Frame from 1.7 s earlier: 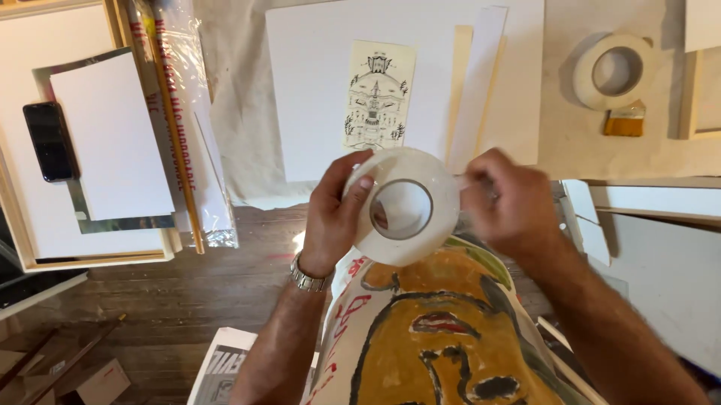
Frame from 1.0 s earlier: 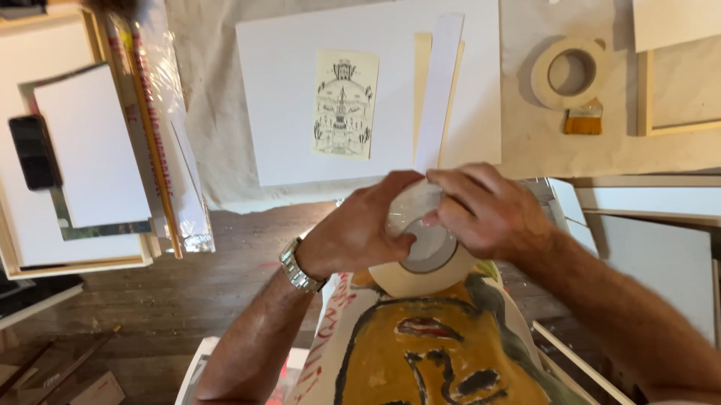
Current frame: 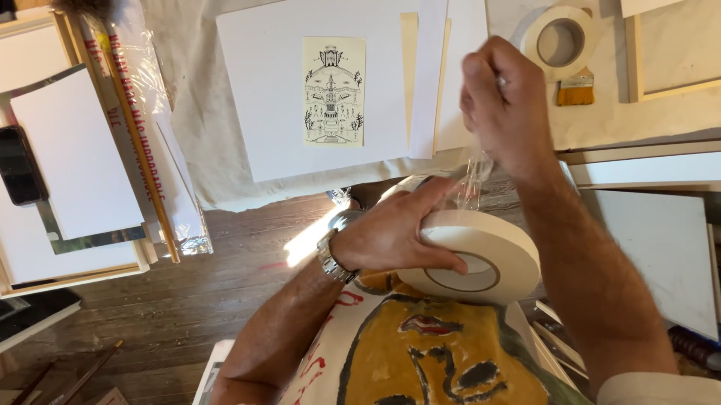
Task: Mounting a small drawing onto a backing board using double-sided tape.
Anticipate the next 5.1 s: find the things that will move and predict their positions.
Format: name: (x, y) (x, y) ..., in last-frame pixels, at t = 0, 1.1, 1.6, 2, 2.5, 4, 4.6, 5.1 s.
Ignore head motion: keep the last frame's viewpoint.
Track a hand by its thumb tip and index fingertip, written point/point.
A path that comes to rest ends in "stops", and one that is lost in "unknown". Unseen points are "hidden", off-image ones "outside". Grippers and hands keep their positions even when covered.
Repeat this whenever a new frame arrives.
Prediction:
white double-sided tape roll: (469, 259) (459, 177) (431, 161) (461, 172) (423, 173) (286, 283) (277, 289) (283, 266)
clear plastic wrapper with blue label: (473, 191) (448, 162) (426, 155) (458, 170) (413, 169) (318, 286) (297, 282) (283, 276)
torn scrap of clear plastic: hidden hidden (411, 214) (337, 118) hidden (402, 83) stops
left hand: (464, 270)/(471, 167) (413, 195)/(436, 200) (457, 233)/(454, 214) (349, 139)/(349, 135) (383, 178)/(388, 180) (230, 232)/(275, 245) (239, 244)/(267, 259) (229, 267)/(243, 249)
right hand: (470, 59)/(474, 92) (501, 177)/(480, 209) (493, 165)/(463, 192) (521, 165)/(479, 185) (426, 207)/(431, 192) (300, 323)/(290, 299) (277, 320)/(267, 299) (292, 223)/(283, 230)

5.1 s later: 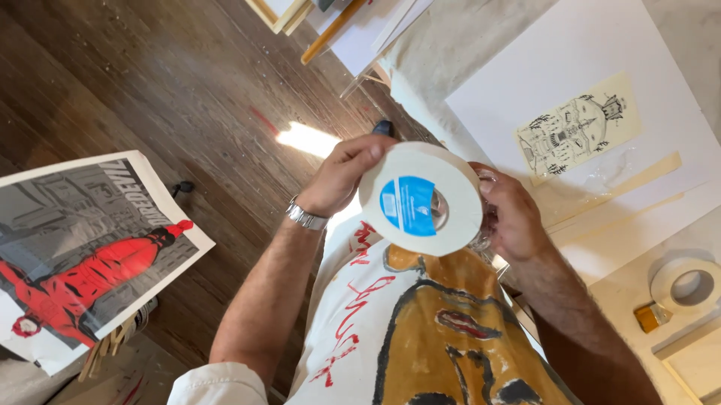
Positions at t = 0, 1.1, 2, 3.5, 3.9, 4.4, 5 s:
white double-sided tape roll: (421, 199) (414, 208) (436, 200) (506, 94) (549, 98) (502, 83) (621, 99)
clear plastic wrapper with blue label: (410, 206) (408, 219) (424, 231) (564, 105) outside (571, 200) (699, 272)
left hand: (384, 144)/(402, 144) (374, 152)/(407, 163) (419, 215)/(454, 219) (458, 76)/(495, 106) (519, 61)/(542, 102) (480, 51)/(503, 83) (616, 75)/(610, 103)
right hand: (485, 190)/(453, 176) (465, 217)/(486, 215) (476, 170)/(457, 150) (587, 115)/(579, 100) outside (578, 186)/(594, 194) (718, 257)/outside

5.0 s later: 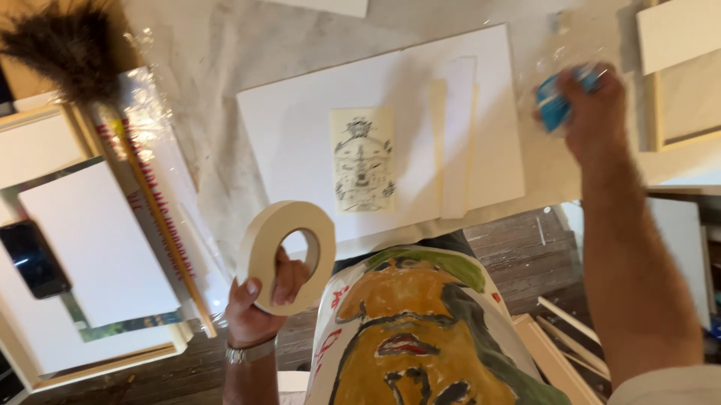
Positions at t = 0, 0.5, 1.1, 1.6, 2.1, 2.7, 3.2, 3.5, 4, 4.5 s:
white double-sided tape roll: (286, 258) (383, 225) (373, 233) (286, 313) (281, 283) (311, 292) (290, 296) (253, 302) (271, 315) (346, 260)
clear plastic wrapper with blue label: (562, 98) outside hidden hidden hidden hidden hidden hidden hidden hidden
small ink drawing on cream paper: (363, 161) (363, 161) (363, 161) (363, 161) (362, 159) (362, 157) (356, 166) (349, 164) (333, 171) (333, 171)
left hand: (256, 280)/(289, 259) (358, 251)/(378, 230) (354, 263)/(373, 237) (269, 343)/(293, 313) (258, 307)/(287, 289) (287, 320)/(312, 300) (268, 325)/(295, 302) (225, 340)/(253, 315) (240, 357)/(269, 322) (373, 313)/(359, 270)
right hand: (557, 74)/(574, 78) outside (545, 3)/outside (351, 115)/(354, 117) (377, 216)/(370, 174) (382, 210)/(372, 175) (392, 213)/(375, 173) (361, 241)/(344, 209) (345, 286)/(342, 276) (367, 240)/(347, 217)

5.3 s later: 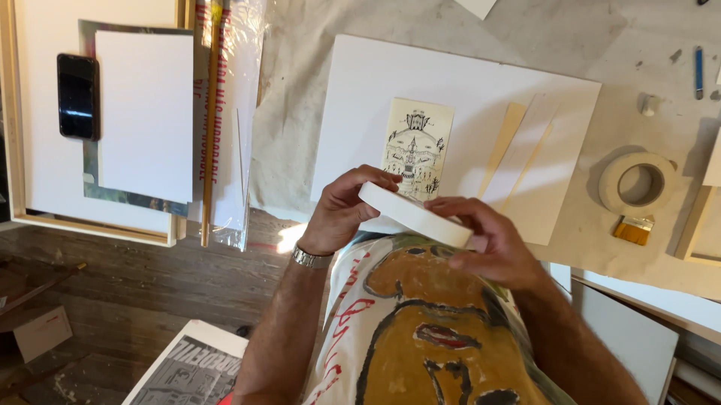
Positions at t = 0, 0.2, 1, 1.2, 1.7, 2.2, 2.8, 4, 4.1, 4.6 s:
white double-sided tape roll: (415, 214) (410, 215) (402, 230) (401, 219) (375, 183) (365, 185) (368, 189) (379, 191) (378, 191) (376, 201)
left hand: (377, 209)/(385, 183) (377, 218)/(381, 187) (389, 265)/(389, 218) (390, 251)/(390, 216) (405, 241)/(371, 194) (407, 237)/(370, 197) (412, 237)/(374, 201) (420, 231)/(380, 198) (420, 232)/(382, 198) (414, 241)/(378, 206)
right hand: (444, 264)/(440, 216) (446, 238)/(437, 211) (411, 244)/(410, 221) (406, 229)/(406, 205) (403, 200)/(406, 198) (419, 194)/(414, 207) (412, 200)/(414, 202) (428, 190)/(424, 198) (433, 191)/(426, 199) (450, 187)/(448, 187)

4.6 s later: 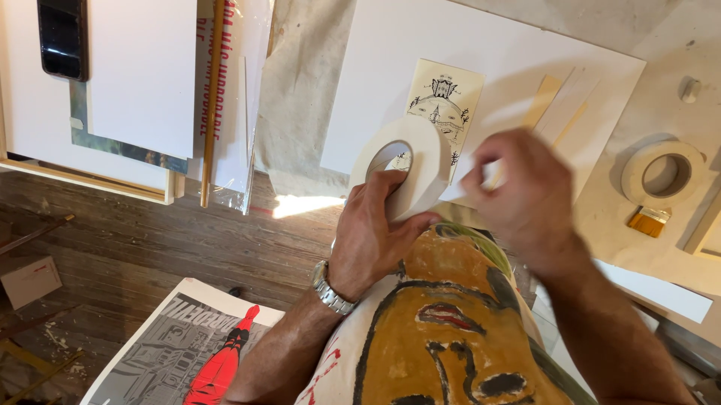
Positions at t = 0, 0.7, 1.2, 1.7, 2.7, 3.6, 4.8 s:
white double-sided tape roll: (400, 172) (398, 180) (399, 186) (412, 197) (414, 210) (414, 201) (407, 196)
left hand: (438, 218)/(400, 178) (431, 223)/(395, 183) (430, 227)/(399, 190) (433, 231)/(405, 196) (419, 257)/(405, 215) (419, 252)/(402, 208) (419, 236)/(400, 201)
right hand: (482, 163)/(481, 163) (448, 182)/(453, 180) (455, 179)/(454, 185) (458, 183)/(456, 180) (508, 149)/(500, 147) (485, 172)/(480, 174) (457, 192)/(443, 183)

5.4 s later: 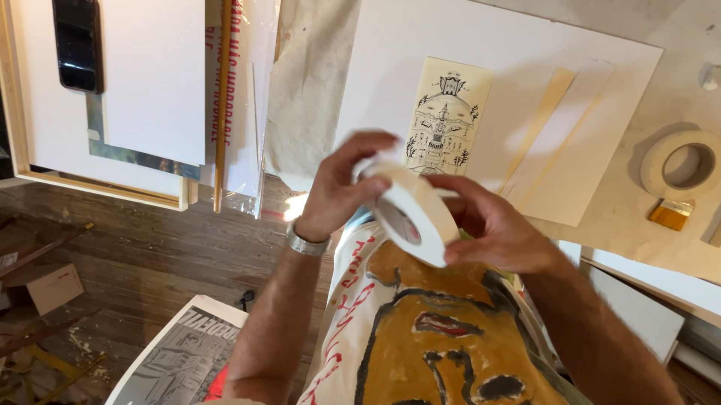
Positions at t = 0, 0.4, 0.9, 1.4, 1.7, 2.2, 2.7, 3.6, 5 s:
white double-sided tape roll: (409, 211) (387, 173) (356, 189) (346, 214) (349, 209) (396, 208) (421, 228) (315, 182) (323, 172)
small piece of double-sided tape: hidden hidden hidden hidden hidden (410, 202) (459, 171) (376, 179) (484, 158)
left hand: (385, 181)/(391, 156) (404, 212)/(373, 161) (378, 234)/(355, 183) (348, 217)/(341, 197) (360, 224)/(349, 211) (405, 223)/(404, 209) (428, 216)/(432, 197) (324, 194)/(332, 162) (329, 176)/(327, 140)
right hand: (440, 264)/(425, 177) (389, 242)/(405, 158) (377, 192)/(376, 183) (373, 199)/(374, 192) (375, 203)/(377, 196) (414, 206)/(415, 203) (473, 184)/(472, 172) (377, 181)/(380, 179) (488, 159)/(489, 154)

